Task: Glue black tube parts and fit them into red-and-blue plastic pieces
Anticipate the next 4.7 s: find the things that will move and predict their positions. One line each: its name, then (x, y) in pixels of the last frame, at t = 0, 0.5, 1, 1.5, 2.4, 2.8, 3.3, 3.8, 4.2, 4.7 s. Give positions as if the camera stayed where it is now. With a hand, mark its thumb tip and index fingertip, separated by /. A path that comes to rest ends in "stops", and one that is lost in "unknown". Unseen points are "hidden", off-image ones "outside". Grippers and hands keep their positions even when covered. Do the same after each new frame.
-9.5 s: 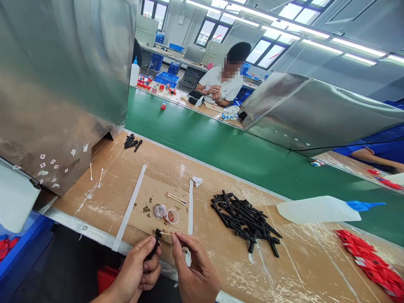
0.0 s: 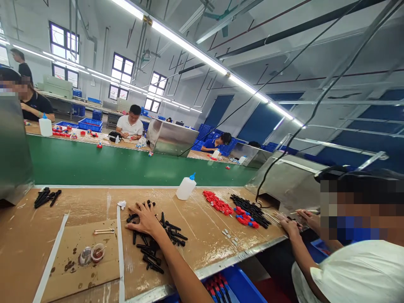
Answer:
black plastic tube part: hidden (141, 213) outside outside outside outside outside outside stops
wooden cotton swab: hidden hidden hidden (99, 253) (103, 257) (86, 282) (82, 287) (74, 292) stops
right hand: (128, 227)/(131, 207) (146, 218)/(143, 217) (101, 274)/(104, 265) (100, 256)/(99, 254) (108, 258)/(112, 253) (94, 282)/(93, 276) (90, 287)/(88, 283) (86, 289)/(79, 287) (86, 287)/(81, 284) (85, 288)/(79, 288)

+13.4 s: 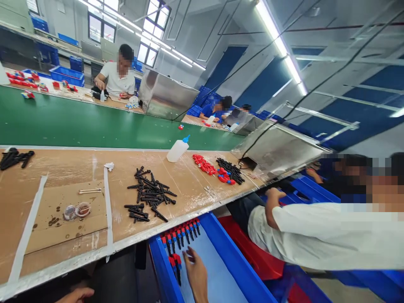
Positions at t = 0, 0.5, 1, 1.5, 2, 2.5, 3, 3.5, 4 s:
black plastic tube part: (160, 215) (164, 214) (89, 262) (72, 261) (73, 261) (73, 261) (71, 262) (74, 260) (76, 260)
wooden cotton swab: hidden hidden hidden (82, 213) (90, 212) (76, 237) (69, 242) stops
right hand: (184, 247)/(186, 247) (161, 221)/(162, 216) unknown

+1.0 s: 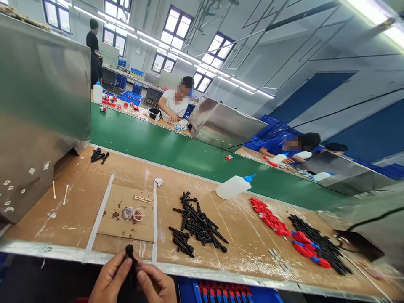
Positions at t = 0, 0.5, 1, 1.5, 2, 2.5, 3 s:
black plastic tube part: (132, 263) (120, 255) stops
wooden cotton swab: hidden (141, 215) (146, 217) (135, 236) (131, 237) stops
left hand: (129, 258)/(133, 251) (118, 239)/(125, 248) (118, 238)/(125, 247) (119, 238)/(125, 247) (119, 237)/(124, 248) (119, 239)/(125, 249) (118, 241)/(125, 250)

